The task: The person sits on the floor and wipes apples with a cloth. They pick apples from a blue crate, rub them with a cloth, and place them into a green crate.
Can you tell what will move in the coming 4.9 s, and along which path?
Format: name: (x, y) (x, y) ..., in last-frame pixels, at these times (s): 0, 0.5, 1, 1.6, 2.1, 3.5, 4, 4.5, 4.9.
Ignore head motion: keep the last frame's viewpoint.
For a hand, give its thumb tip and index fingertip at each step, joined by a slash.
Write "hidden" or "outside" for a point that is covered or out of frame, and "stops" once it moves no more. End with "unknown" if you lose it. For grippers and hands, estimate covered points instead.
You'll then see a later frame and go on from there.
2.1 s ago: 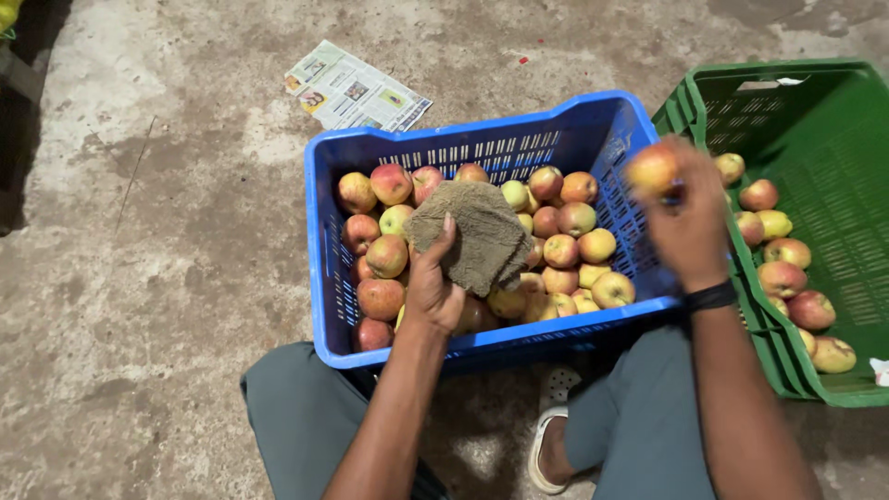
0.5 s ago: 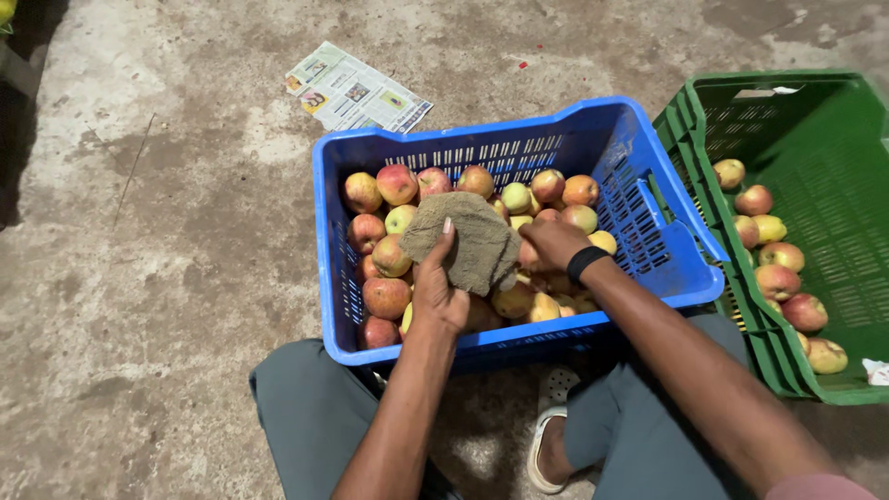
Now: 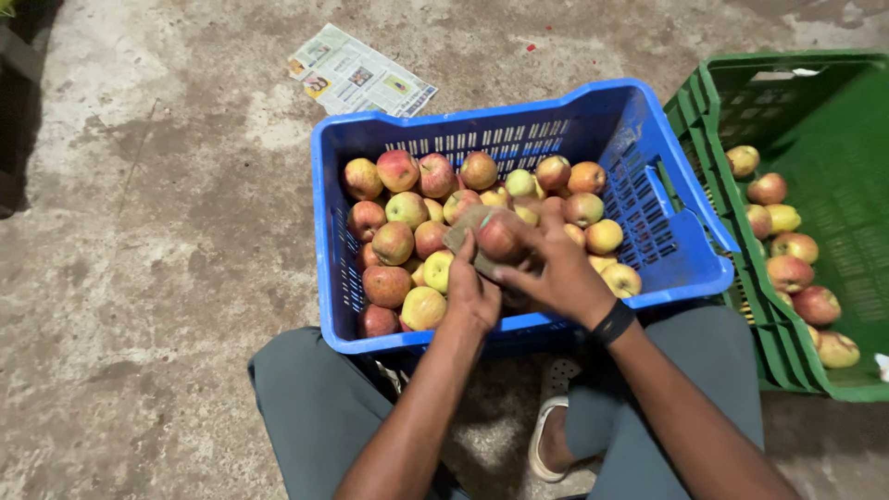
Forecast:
brown cloth: (471, 236) (486, 238) (490, 240) (481, 260) (473, 242) (478, 254) (475, 237) (474, 244) (481, 247)
red-yellow apple with green sticker: (500, 237) (509, 272) (521, 268) (508, 243) (499, 260) (494, 241) (489, 260) (495, 256) (512, 250)
right hand: (506, 266)/(511, 205) (514, 278)/(511, 242) (503, 276)/(499, 233) (498, 248)/(509, 210) (490, 282)/(492, 230) (493, 266)/(502, 208) (492, 286)/(488, 228) (502, 283)/(498, 224) (498, 278)/(504, 217)

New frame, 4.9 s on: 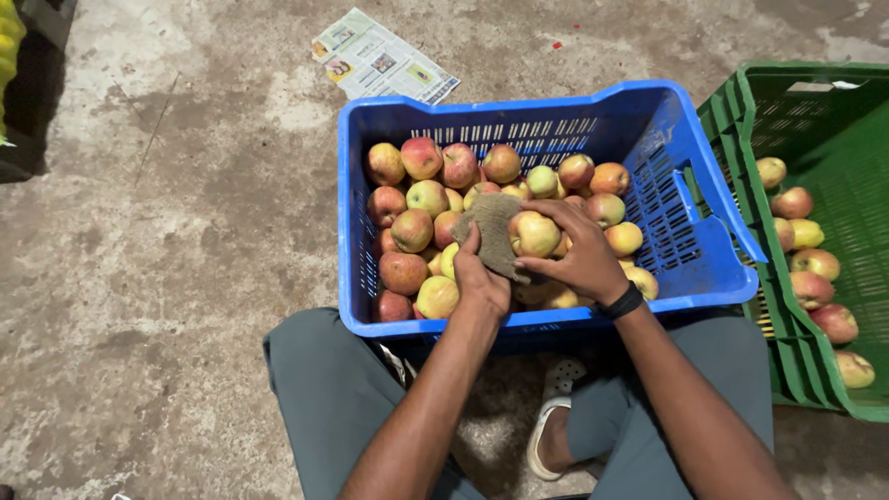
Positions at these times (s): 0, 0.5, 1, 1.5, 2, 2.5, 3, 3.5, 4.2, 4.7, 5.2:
red-yellow apple with green sticker: (535, 233) (513, 238) (524, 226) (517, 242) (517, 259) (514, 249) (531, 247) (522, 251) (528, 247) (527, 241) (524, 240)
left hand: (470, 221)/(490, 208) (475, 217)/(494, 208) (479, 219)/(501, 211) (484, 219)/(515, 218) (480, 222)/(507, 216) (482, 221)/(513, 214) (486, 222)/(513, 213) (497, 221)/(523, 220) (495, 225)/(519, 218) (492, 223)/(520, 222) (491, 222)/(516, 215)
right hand: (514, 263)/(523, 201) (508, 271)/(514, 213) (520, 257)/(530, 195) (514, 258)/(522, 213) (517, 281)/(511, 222) (514, 273)/(515, 214) (535, 274)/(527, 218) (529, 270)/(525, 210) (521, 269)/(521, 213) (515, 261)/(528, 208) (515, 264)/(524, 209)

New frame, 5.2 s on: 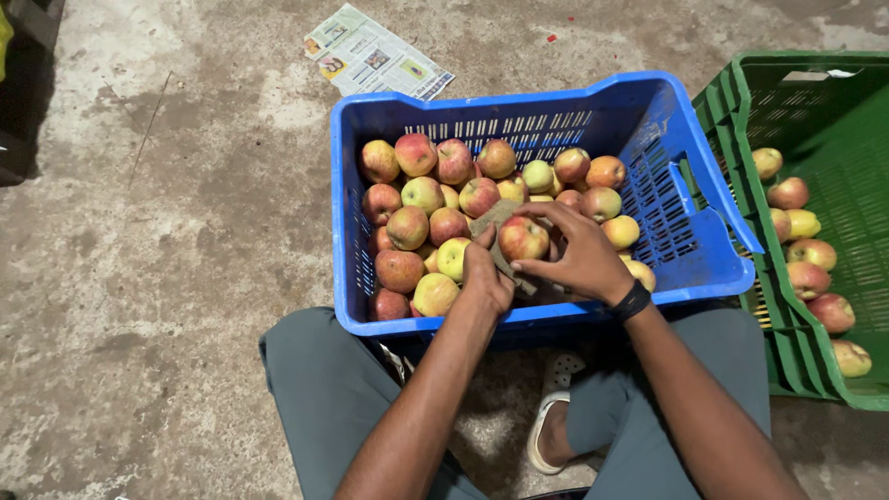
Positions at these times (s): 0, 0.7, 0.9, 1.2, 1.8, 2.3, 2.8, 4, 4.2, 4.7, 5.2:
brown cloth: (497, 236) (520, 255) (510, 231) (519, 253) (504, 234) (504, 233) (504, 233) (506, 240) (498, 230) (494, 222) (501, 229)
red-yellow apple with green sticker: (524, 239) (528, 216) (519, 258) (536, 218) (526, 249) (523, 238) (523, 237) (526, 219) (526, 238) (519, 244) (535, 266)
right hand: (516, 263)/(523, 208) (522, 248)/(535, 196) (521, 275)/(517, 220) (518, 255)/(535, 197) (525, 276)/(530, 213) (527, 270)/(530, 205) (528, 270)/(527, 206) (530, 259)/(528, 198) (520, 269)/(524, 200) (524, 275)/(509, 223) (545, 292)/(522, 244)

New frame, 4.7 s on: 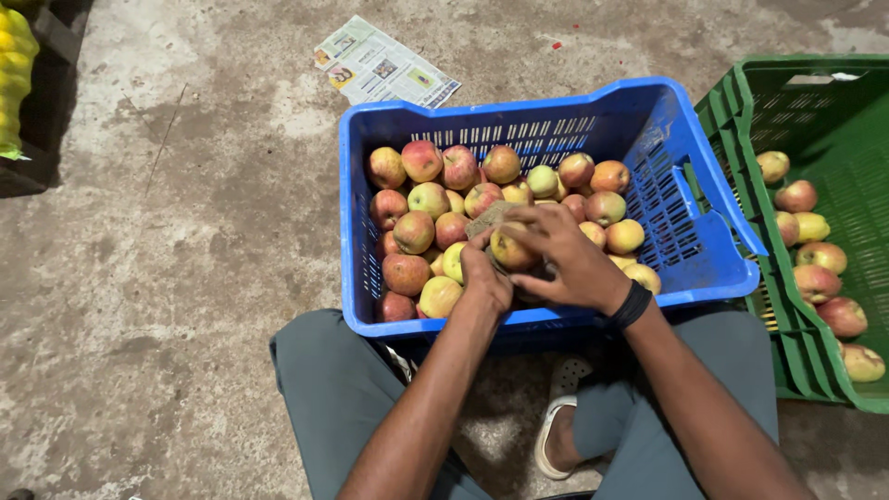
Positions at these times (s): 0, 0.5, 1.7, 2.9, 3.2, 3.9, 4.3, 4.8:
brown cloth: (493, 225) (501, 232) (531, 249) (529, 251) (528, 250) (510, 256) (505, 235) (506, 241)
red-yellow apple with green sticker: (514, 246) (530, 267) (590, 203) (782, 196) stops
red and orange-yellow apple: hidden hidden hidden hidden hidden (550, 211) (516, 257) (521, 249)
left hand: (488, 228)/(511, 218) (487, 229)/(507, 219) (495, 230)/(518, 221) (528, 230)/(528, 229) (526, 230)/(528, 229) (487, 223)/(516, 223) (484, 221)/(515, 220) (493, 224)/(524, 225)
right hand: (522, 277)/(505, 225) (543, 294)/(519, 245) (595, 241)/(608, 182) (590, 237)/(577, 199) (584, 232)/(565, 216) (545, 243)/(544, 191) (518, 268)/(519, 226) (522, 275)/(518, 221)

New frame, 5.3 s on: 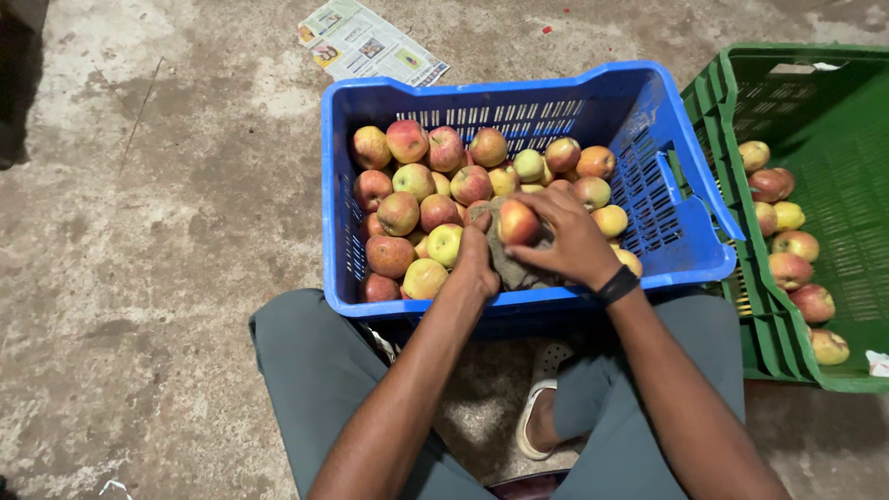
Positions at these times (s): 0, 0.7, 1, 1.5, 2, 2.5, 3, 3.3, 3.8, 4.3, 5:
brown cloth: (504, 250) (504, 224) (507, 254) (508, 252) (508, 251) (501, 223) (507, 244) (496, 229) (501, 220) (514, 244) (512, 245)
red and orange-yellow apple: (520, 222) (511, 249) (514, 219) (521, 217) (516, 219) (513, 250) (527, 215) (518, 239) (517, 233) (531, 209) (527, 226)
right hand: (512, 253)/(515, 200) (508, 262)/(501, 214) (508, 249)/(514, 191) (509, 250)/(513, 193) (512, 241)/(518, 191) (519, 273)/(517, 215) (516, 245)/(532, 192) (512, 253)/(517, 208) (512, 253)/(515, 207) (520, 243)/(523, 191) (525, 255)/(521, 197)

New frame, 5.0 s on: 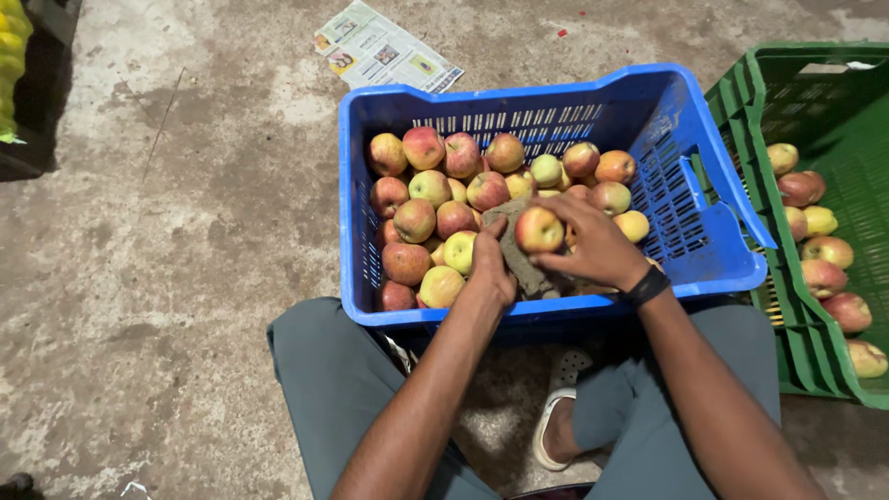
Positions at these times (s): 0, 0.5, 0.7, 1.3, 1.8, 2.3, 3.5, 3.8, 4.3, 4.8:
red and orange-yellow apple: (539, 231) (543, 221) (539, 227) (536, 220) (543, 205) (543, 208) (526, 227) (545, 216) (565, 210) (780, 147)
right hand: (537, 261)/(532, 201) (539, 252)/(546, 190) (540, 248)/(541, 196) (519, 250)/(531, 191) (526, 236)/(547, 179) (537, 238)/(545, 191) (527, 262)/(526, 197) (523, 247)/(548, 195) (544, 232)/(569, 190) (747, 167)/(794, 137)

